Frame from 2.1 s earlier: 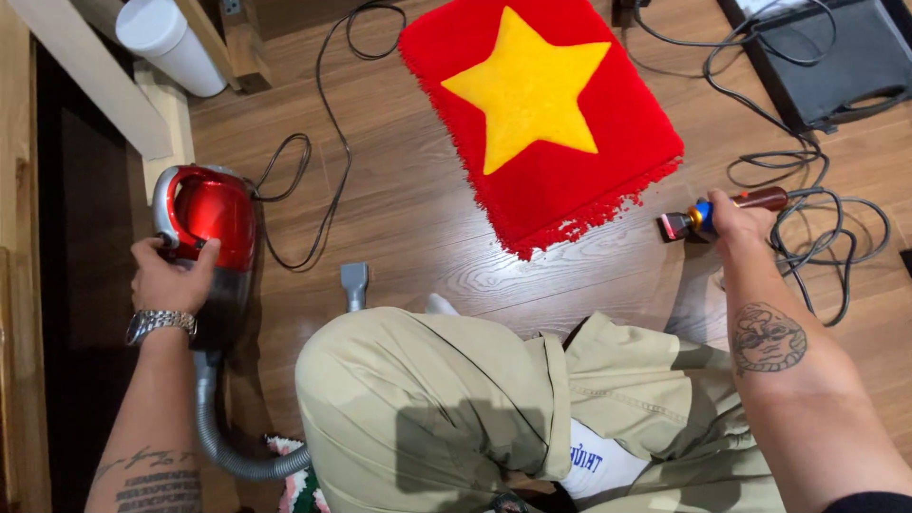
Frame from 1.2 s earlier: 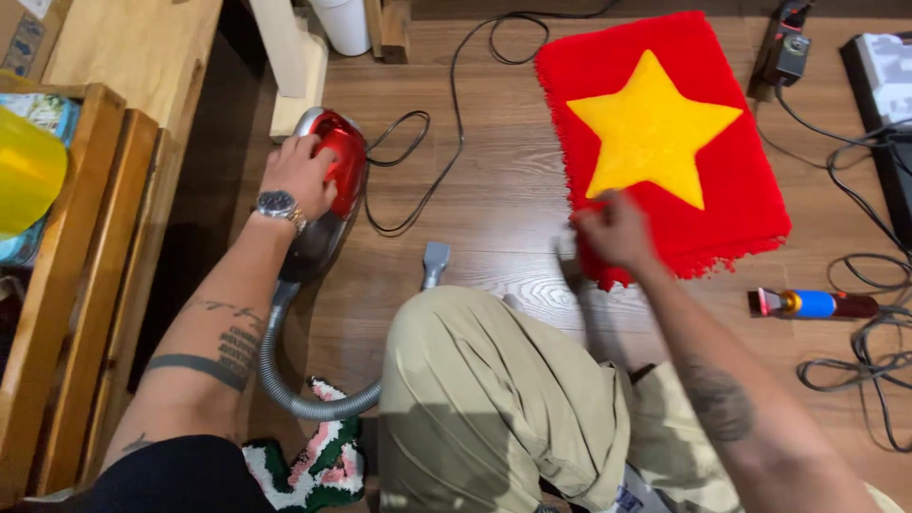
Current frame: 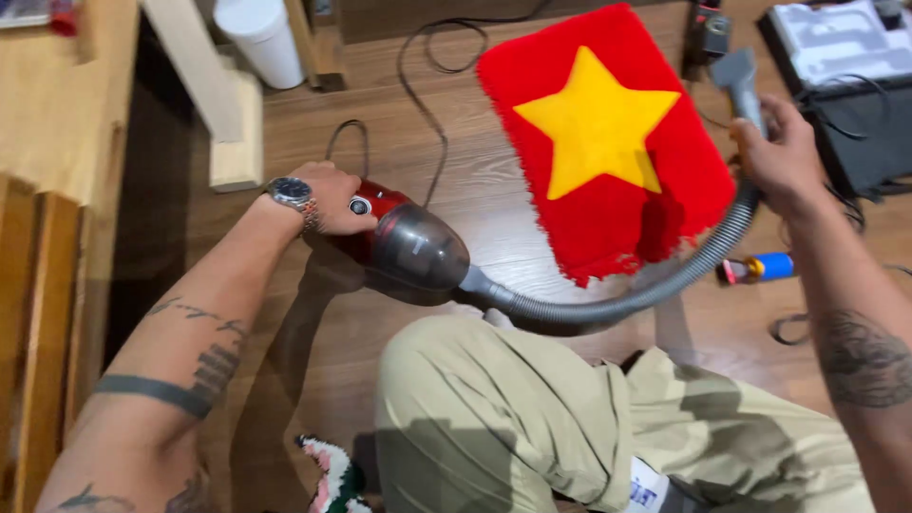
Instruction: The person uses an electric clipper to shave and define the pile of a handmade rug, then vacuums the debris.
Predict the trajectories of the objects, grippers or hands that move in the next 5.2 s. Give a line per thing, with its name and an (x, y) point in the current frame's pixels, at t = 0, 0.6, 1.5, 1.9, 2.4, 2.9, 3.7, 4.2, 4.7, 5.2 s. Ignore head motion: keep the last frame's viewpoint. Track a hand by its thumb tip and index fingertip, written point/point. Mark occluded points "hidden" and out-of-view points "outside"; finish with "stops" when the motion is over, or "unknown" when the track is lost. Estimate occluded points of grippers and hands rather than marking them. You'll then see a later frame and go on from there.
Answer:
red handheld vacuum with grey hose: (396, 242) (442, 268) (453, 252) (458, 250) (461, 252) (471, 246) (468, 246) (455, 234) stops
red rug with yellow star: (601, 140) (601, 140) (601, 140) (601, 140) (601, 140) (601, 140) (601, 140) (621, 142) (611, 143) (598, 138)
left hand: (370, 221)/(345, 203) (464, 220)/(435, 214) (461, 219)/(433, 209) (460, 216)/(430, 208) (465, 216)/(439, 207) (475, 211)/(448, 202) (478, 221)/(448, 204) (620, 261)/(636, 229) (588, 249)/(606, 223) (559, 241)/(582, 220)
right hand: (733, 125)/(743, 105) (759, 244)/(762, 245) (697, 265)/(687, 256) (623, 294)/(615, 277) (641, 292)/(634, 269) (707, 263)/(704, 241) (712, 286)/(704, 270) (718, 288)/(714, 271) (673, 290)/(657, 263) (646, 287)/(633, 259)

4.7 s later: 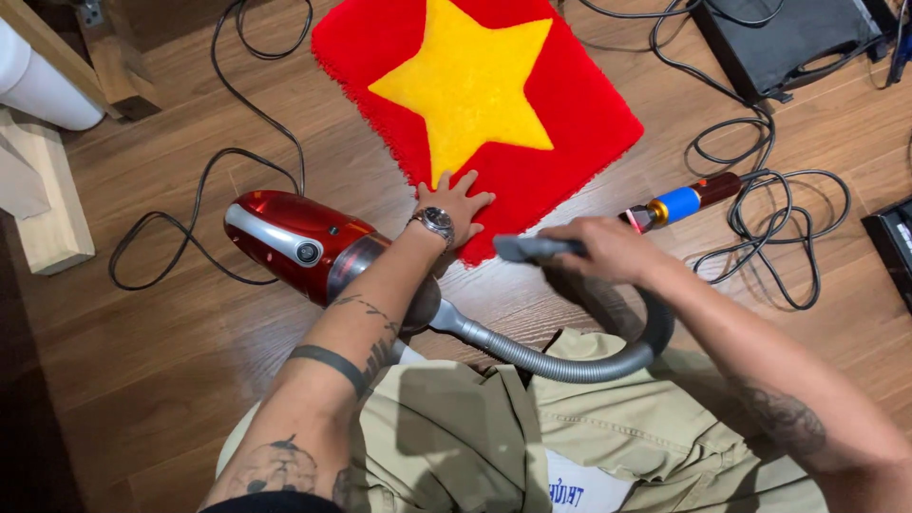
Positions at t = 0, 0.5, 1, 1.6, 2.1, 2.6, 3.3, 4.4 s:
red handheld vacuum with grey hose: (325, 256) (325, 256) (325, 256) (352, 283) (364, 289) (279, 267) (226, 277) (194, 287)
left hand: (479, 230)/(492, 195) (447, 229)/(467, 198) (443, 232)/(463, 200) (387, 243)/(356, 223) (336, 289)/(298, 287) (236, 263)/(216, 284) (167, 270)/(153, 242) (135, 287)/(126, 253)
right hand: (565, 261)/(544, 234) (536, 266)/(518, 237) (664, 181)/(666, 164) (523, 276)/(507, 252) (708, 174)/(710, 175) (820, 81)/(804, 99) (536, 195)/(532, 182) (559, 116)/(547, 128)

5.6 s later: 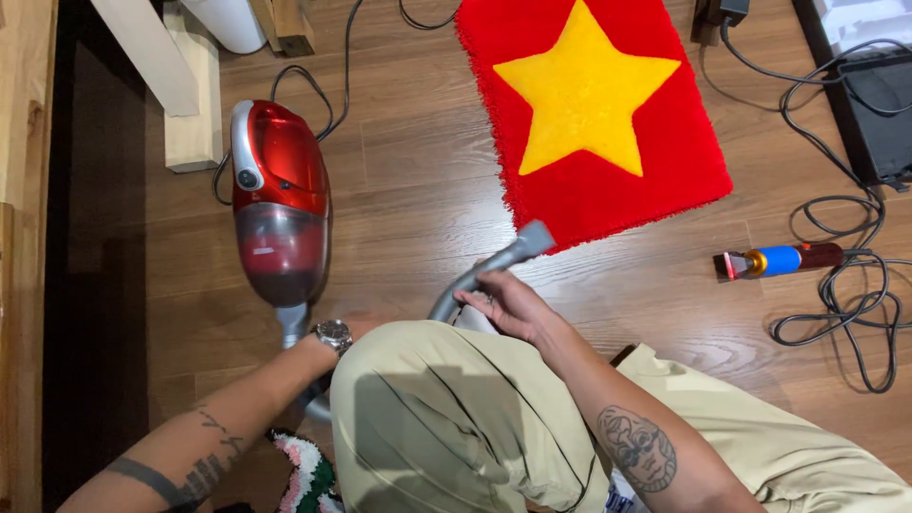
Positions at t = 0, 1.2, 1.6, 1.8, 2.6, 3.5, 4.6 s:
electric clipper with blue band: (779, 259) (787, 269) (793, 271) (831, 267) (860, 271) (863, 223) (851, 223)
red rug with yellow star: (589, 103) (597, 114) (591, 116) (585, 132) (576, 158) (593, 139) (600, 139)
left hand: (396, 345)/(399, 338) (576, 226)/(586, 166) (591, 230)/(585, 170) (626, 244)/(600, 192) (648, 208)/(629, 148) (669, 179)/(644, 124) (614, 196)/(613, 142)
right hand: (487, 267)/(482, 267) (829, 253)/(817, 289) (806, 257)/(795, 280) (849, 256)/(822, 264) (888, 258)/(842, 257) outside/(849, 211) (855, 204)/(848, 212)

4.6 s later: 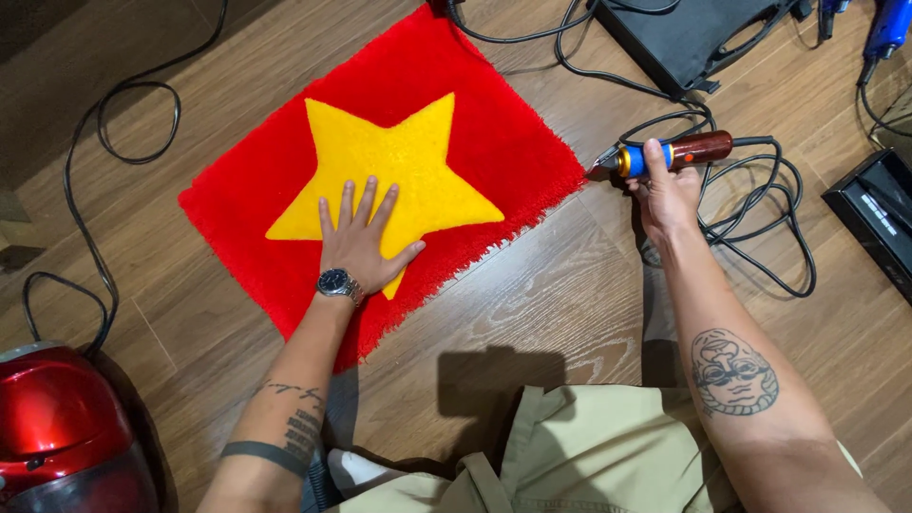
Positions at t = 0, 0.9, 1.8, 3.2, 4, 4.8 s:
electric clipper with blue band: (661, 155) (651, 163) (658, 164) (660, 173) stops
right hand: (652, 142)/(653, 147) (640, 151)/(643, 154) (649, 149)/(651, 156) (659, 156)/(657, 166) (648, 157)/(648, 167) (646, 157)/(644, 164)

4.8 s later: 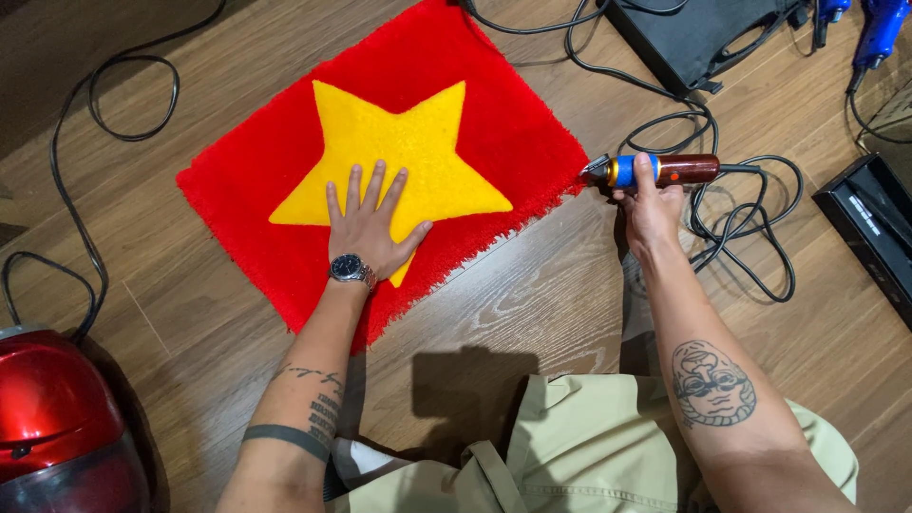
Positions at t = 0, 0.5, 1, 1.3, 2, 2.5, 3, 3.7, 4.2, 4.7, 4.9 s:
electric clipper with blue band: (650, 170) (659, 168) (646, 174) (637, 179) (611, 193) (588, 204) (633, 181) (613, 184) (626, 176) (602, 190) (595, 195)
right hand: (643, 155)/(641, 162) (657, 153)/(651, 163) (641, 158)/(638, 166) (633, 164)/(630, 171) (602, 179)/(598, 186) (583, 192)/(586, 199) (628, 167)/(625, 174) (610, 169)/(609, 174) (620, 163)/(623, 169) (596, 178)/(598, 183) (589, 183)/(593, 186)

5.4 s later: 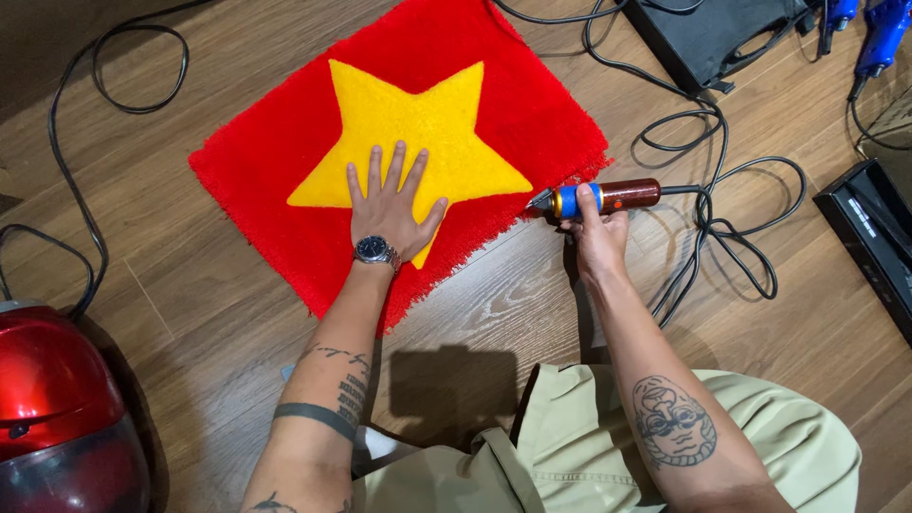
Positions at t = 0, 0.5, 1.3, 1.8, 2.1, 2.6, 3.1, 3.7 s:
electric clipper with blue band: (593, 198) (607, 201) (584, 212) (564, 223) (568, 222) (566, 223) (542, 236) (565, 223)
left hand: (443, 202)/(421, 151) (431, 209)/(417, 159) (401, 230)/(376, 172) stops
right hand: (585, 186)/(590, 190) (601, 188)/(599, 194) (576, 198)/(580, 204) (554, 211)/(562, 214) (559, 209)/(564, 213) (558, 209)/(565, 215) (533, 225)/(540, 228) (556, 210)/(558, 218)

